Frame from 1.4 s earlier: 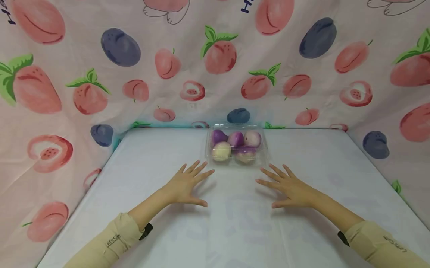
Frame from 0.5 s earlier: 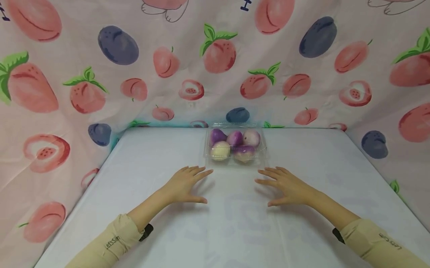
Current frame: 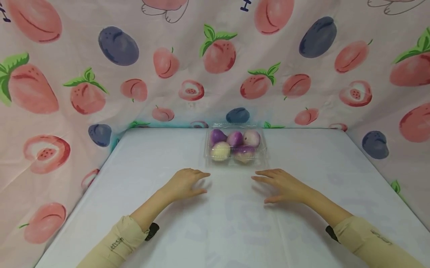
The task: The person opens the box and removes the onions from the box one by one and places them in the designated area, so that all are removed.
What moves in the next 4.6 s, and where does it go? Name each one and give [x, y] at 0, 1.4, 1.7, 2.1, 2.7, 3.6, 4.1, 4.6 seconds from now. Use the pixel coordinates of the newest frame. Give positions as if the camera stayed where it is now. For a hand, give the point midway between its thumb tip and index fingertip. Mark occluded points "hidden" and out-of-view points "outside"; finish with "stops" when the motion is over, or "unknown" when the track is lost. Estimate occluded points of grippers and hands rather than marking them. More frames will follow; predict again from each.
left hand: [210, 183] [204, 157] [201, 154] [199, 152] [204, 156] [208, 153] stops
right hand: [259, 190] [234, 157] [229, 156] [222, 154] [215, 153] [209, 154] stops

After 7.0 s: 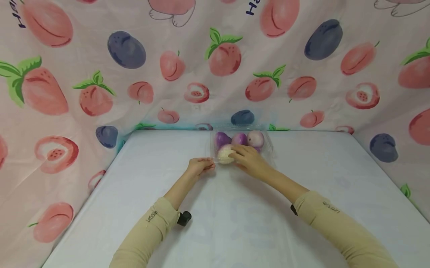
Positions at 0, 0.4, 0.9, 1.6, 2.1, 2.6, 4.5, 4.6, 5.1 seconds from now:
left hand: [214, 161] [215, 162] [232, 168] [258, 163] [261, 159] [262, 160] [261, 162] stops
right hand: [234, 160] [260, 159] [277, 156] stops

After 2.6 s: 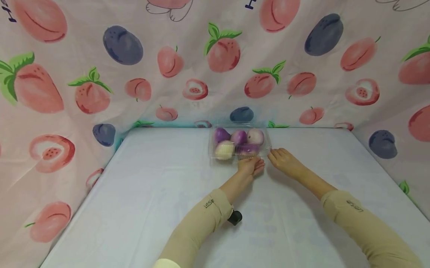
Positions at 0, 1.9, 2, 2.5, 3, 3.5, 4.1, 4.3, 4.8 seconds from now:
purple and cream onion: [248, 150] [248, 150] [248, 151] [249, 154] [249, 154] [249, 154] [249, 154] [249, 154] [250, 160]
left hand: [261, 157] [260, 160] [261, 160] [263, 161] [253, 161] [214, 159] [206, 146] [212, 146] [213, 154]

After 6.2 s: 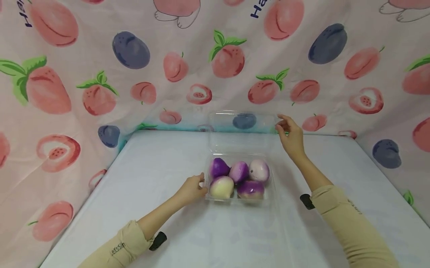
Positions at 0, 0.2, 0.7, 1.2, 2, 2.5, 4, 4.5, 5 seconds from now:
left hand: [205, 181] [208, 178] [214, 179] [215, 179] [219, 179] stops
right hand: [278, 120] [277, 119] [275, 127] [271, 135] [267, 142] [265, 139] [257, 163] [253, 179] [250, 184]

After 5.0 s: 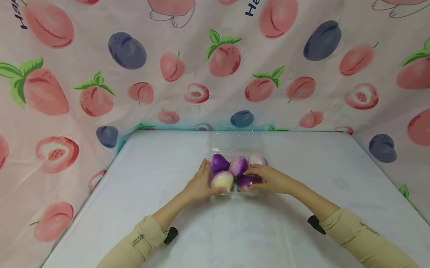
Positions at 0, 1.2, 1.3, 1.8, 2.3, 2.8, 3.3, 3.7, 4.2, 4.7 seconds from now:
purple and cream onion: [249, 184] [249, 184] [249, 184] [251, 181] [254, 178] [257, 173] [260, 164] [265, 159] [266, 150] [268, 140]
right hand: [248, 181] [247, 181] [247, 181] [249, 179] [253, 176] [258, 169] [264, 160] [268, 154] [273, 146] [277, 134]

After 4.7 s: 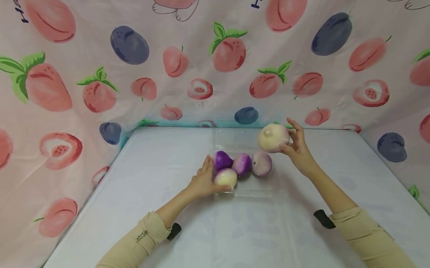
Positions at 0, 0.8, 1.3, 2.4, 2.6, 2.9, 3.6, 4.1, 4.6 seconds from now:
purple and cream onion: [273, 138] [288, 139] [287, 137] [292, 143] [291, 146] [291, 149] [289, 152] stops
right hand: [283, 132] [292, 137] [292, 137] [297, 143] [296, 145] [296, 147] [291, 150] [294, 151] [295, 148]

